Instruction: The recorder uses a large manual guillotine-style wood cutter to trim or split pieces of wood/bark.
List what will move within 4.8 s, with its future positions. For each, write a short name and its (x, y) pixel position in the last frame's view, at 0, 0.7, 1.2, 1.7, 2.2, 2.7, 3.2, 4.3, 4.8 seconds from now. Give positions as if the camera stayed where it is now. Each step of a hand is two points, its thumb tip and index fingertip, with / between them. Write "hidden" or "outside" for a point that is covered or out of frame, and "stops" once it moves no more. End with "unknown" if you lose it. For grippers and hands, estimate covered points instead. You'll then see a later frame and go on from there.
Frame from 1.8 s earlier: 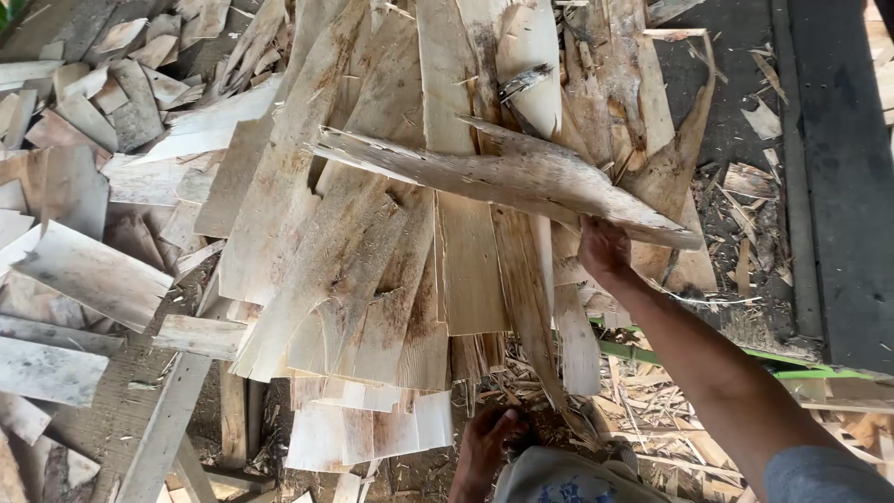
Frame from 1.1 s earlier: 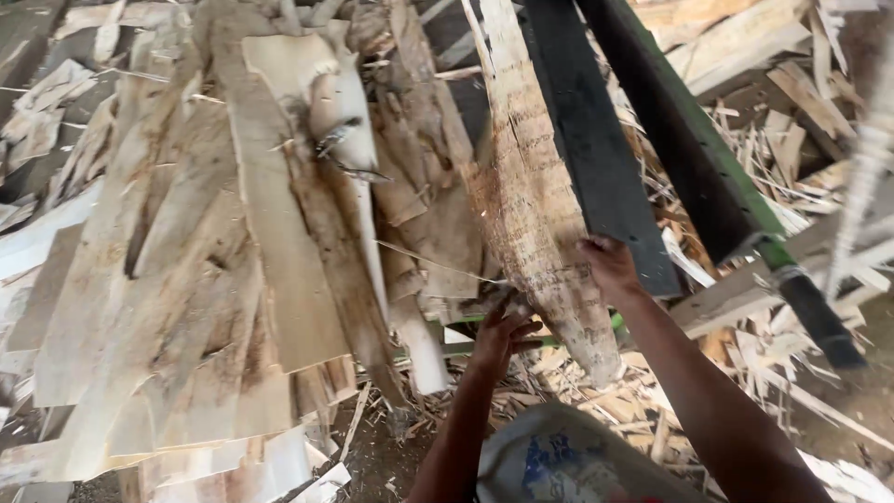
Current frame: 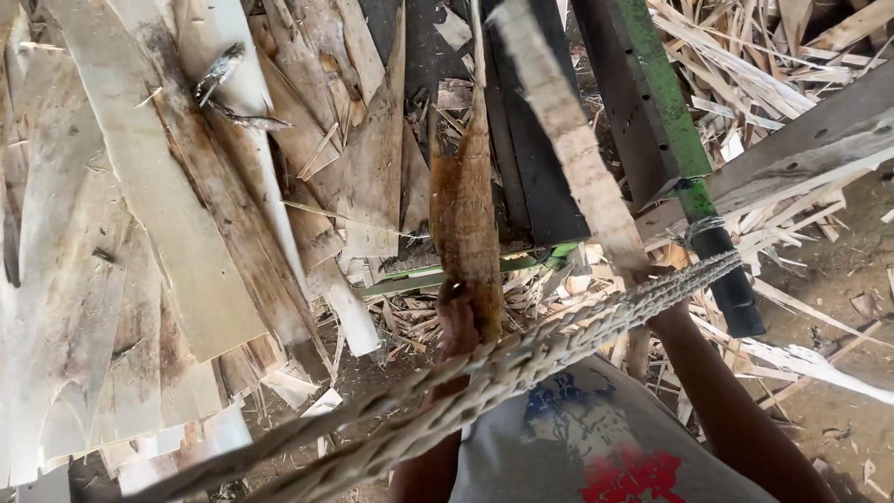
tapered bark veneer sheet: (465, 217) (505, 202) (623, 197) hidden hidden hidden hidden hidden hidden
narrow speckled veneer strip: (580, 161) (551, 138) (699, 108) hidden hidden hidden hidden hidden hidden
long brown-streaked wood strip: (232, 212) (232, 212) (232, 212) (232, 212) (232, 212) (243, 215) (252, 168) (367, 211) (413, 253)
green cutter blade lever with black handle: (664, 105) (664, 105) (664, 105) (664, 105) (664, 105) (664, 105) (664, 105) (664, 105) (676, 57)
left hand: (470, 283)/(470, 274) (527, 273)/(522, 268) (521, 296)/(515, 281) (506, 303)/(504, 302) (361, 307)/(326, 308) (312, 313)/(280, 304) (377, 286)/(363, 270) (356, 235)/(365, 224) unknown
right hand: (586, 278)/(587, 265) (562, 286)/(555, 293) (668, 263)/(662, 254) (710, 79)/(751, 20) (610, 279)/(606, 274) (471, 299)/(469, 282) (355, 250)/(352, 216) (561, 247)/(563, 226) (775, 226)/(720, 216)

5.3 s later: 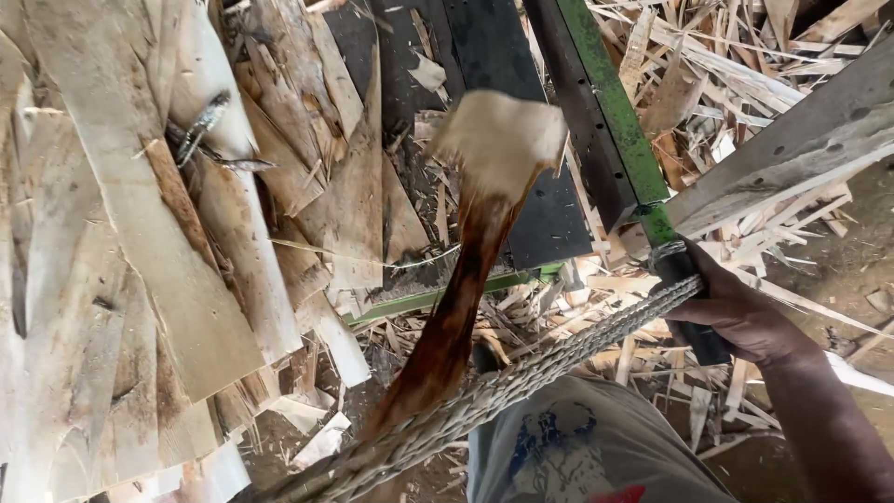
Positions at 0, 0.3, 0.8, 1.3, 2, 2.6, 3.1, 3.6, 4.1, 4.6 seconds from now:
long brown-streaked wood strip: (433, 356) (401, 302) (424, 217) (434, 228) (498, 200) (500, 173) (528, 156) (530, 132) stops
green cutter blade lever with black handle: (615, 119) (611, 119) (605, 94) (600, 128) (600, 101) (590, 105) (594, 105) (577, 113) (588, 102) (580, 84)
braided rope: (510, 384) (510, 384) (605, 338) (545, 352) (548, 358) (516, 362) (541, 356) (532, 361) (571, 348) (623, 309)
left hand: (323, 494)/(330, 466) (378, 309)/(385, 295) (446, 204)/(448, 194) (449, 211)/(444, 215) (479, 266)/(480, 269) (526, 249)/(521, 244) (542, 240)/(523, 226) (552, 210)/(532, 185) (551, 201)/(526, 180) (549, 207)/(521, 183)
right hand: (668, 313)/(655, 248) (656, 303)/(659, 246) (667, 282)/(680, 227) (640, 292)/(655, 255) (650, 284)/(654, 259) (655, 287)/(657, 254) (659, 295)/(662, 254) (644, 292)/(652, 252) stops

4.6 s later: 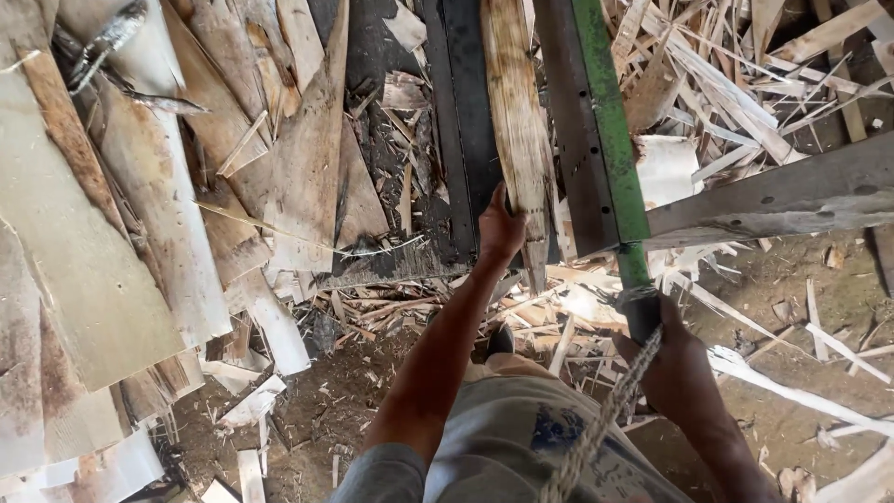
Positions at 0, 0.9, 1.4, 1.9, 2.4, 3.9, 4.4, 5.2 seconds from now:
long brown-streaked wood strip: (520, 126) (470, 149) (479, 162) (501, 131) (511, 139) (517, 110) (410, 106) (387, 183)
green cutter blade lever with black handle: (608, 133) (579, 138) (602, 128) (601, 128) (596, 124) (577, 141) (596, 142) (595, 135)
braided rope: (608, 412) (494, 407) (518, 404) (531, 409) (553, 402) (525, 397) (547, 407) (549, 413)
left hand: (526, 215)/(499, 182) (491, 259)/(451, 219) (479, 231)/(482, 220) (492, 205)/(485, 169) (505, 214)/(497, 178) (514, 178)/(505, 159) (449, 160)/(446, 154) (464, 189)/(449, 186)
right hand: (620, 339)/(638, 300) (589, 325)/(607, 301) (619, 335)/(629, 304) (623, 342)/(637, 297) (625, 341)/(643, 296) (584, 328)/(601, 304) (601, 335)/(625, 310) (606, 332)/(620, 305)

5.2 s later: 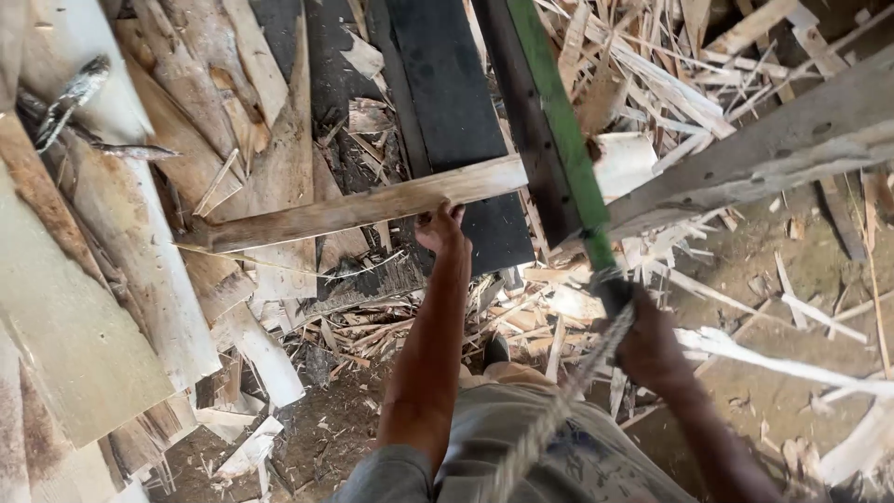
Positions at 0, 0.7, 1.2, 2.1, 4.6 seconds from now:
long brown-streaked wood strip: (370, 205) (334, 245) (173, 420) hidden hidden
wide pale veneer piece with dark tail: (623, 161) hidden hidden hidden outside
green cutter blade lever with black handle: (563, 133) (548, 93) (563, 104) (590, 124) (590, 124)
braided rope: (559, 405) (308, 341) (326, 301) (361, 225) (361, 225)
left hand: (446, 201)/(431, 201) (431, 291)/(431, 282) (266, 436)/(269, 416) (532, 414)/(535, 394) (541, 385)/(541, 351)
right hand: (602, 319)/(611, 292) (612, 301)/(612, 286) (500, 357)/(500, 353) (554, 419)/(551, 407) (735, 62)/(756, 38)

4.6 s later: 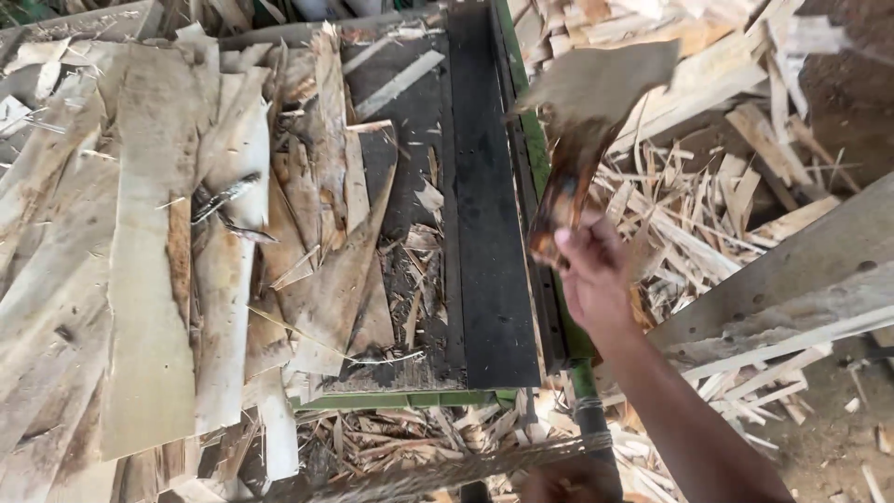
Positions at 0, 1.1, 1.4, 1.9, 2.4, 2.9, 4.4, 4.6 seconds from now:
wide pale veneer piece with dark tail: (594, 119) (466, 252) (472, 240) (473, 235) (481, 232) (449, 270) (464, 271) (473, 265)
braided rope: (461, 471) outside outside outside outside outside outside outside
left hand: (504, 493)/(513, 465) (495, 343)/(484, 333) (505, 326)/(492, 318) (505, 319)/(497, 311) (508, 322)/(498, 310) (467, 371)/(458, 364) (446, 348)/(437, 323) (452, 342)/(438, 318)
right hand: (568, 235)/(577, 226) (593, 446)/(592, 410) (568, 467)/(592, 397) (582, 453)/(590, 390) (553, 454)/(571, 430) (568, 452)/(584, 427) (584, 454)/(593, 423) (579, 451)/(591, 420)

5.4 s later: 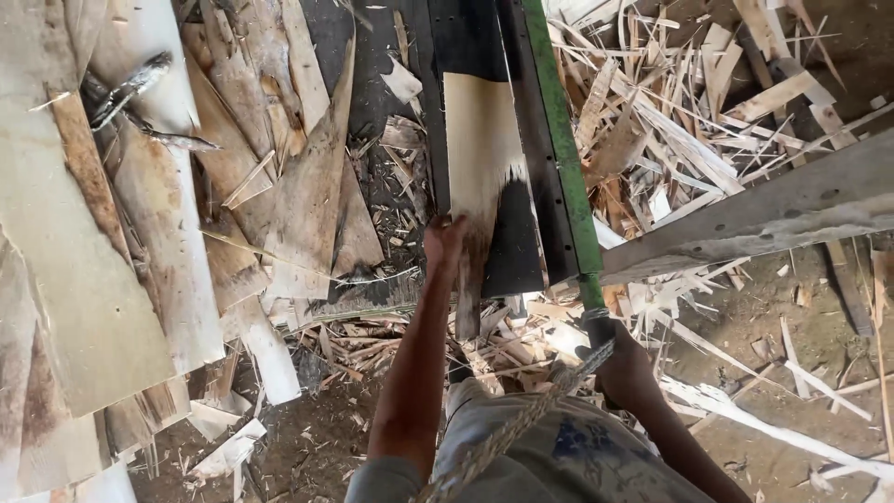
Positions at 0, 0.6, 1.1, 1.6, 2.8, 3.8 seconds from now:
wide pale veneer piece with dark tail: (483, 147) (400, 216) (411, 210) (452, 206) (488, 213) (502, 181)
green cutter blade lever with black handle: (563, 161) (579, 157) (583, 161) (569, 176) (577, 162) (559, 162)
braided rope: (524, 419) (525, 430) (529, 429) (539, 430) (489, 431) (483, 423)
left hand: (464, 216)/(455, 215) (396, 222)/(395, 227) (396, 234)/(398, 234) (434, 225)/(433, 224) (494, 275)/(442, 253) (485, 228)/(473, 198)
right hand: (579, 347)/(587, 323) (592, 350)/(610, 325) (602, 354)/(624, 321) (590, 351)/(606, 324) (591, 344)/(608, 321) (580, 351)/(597, 320)

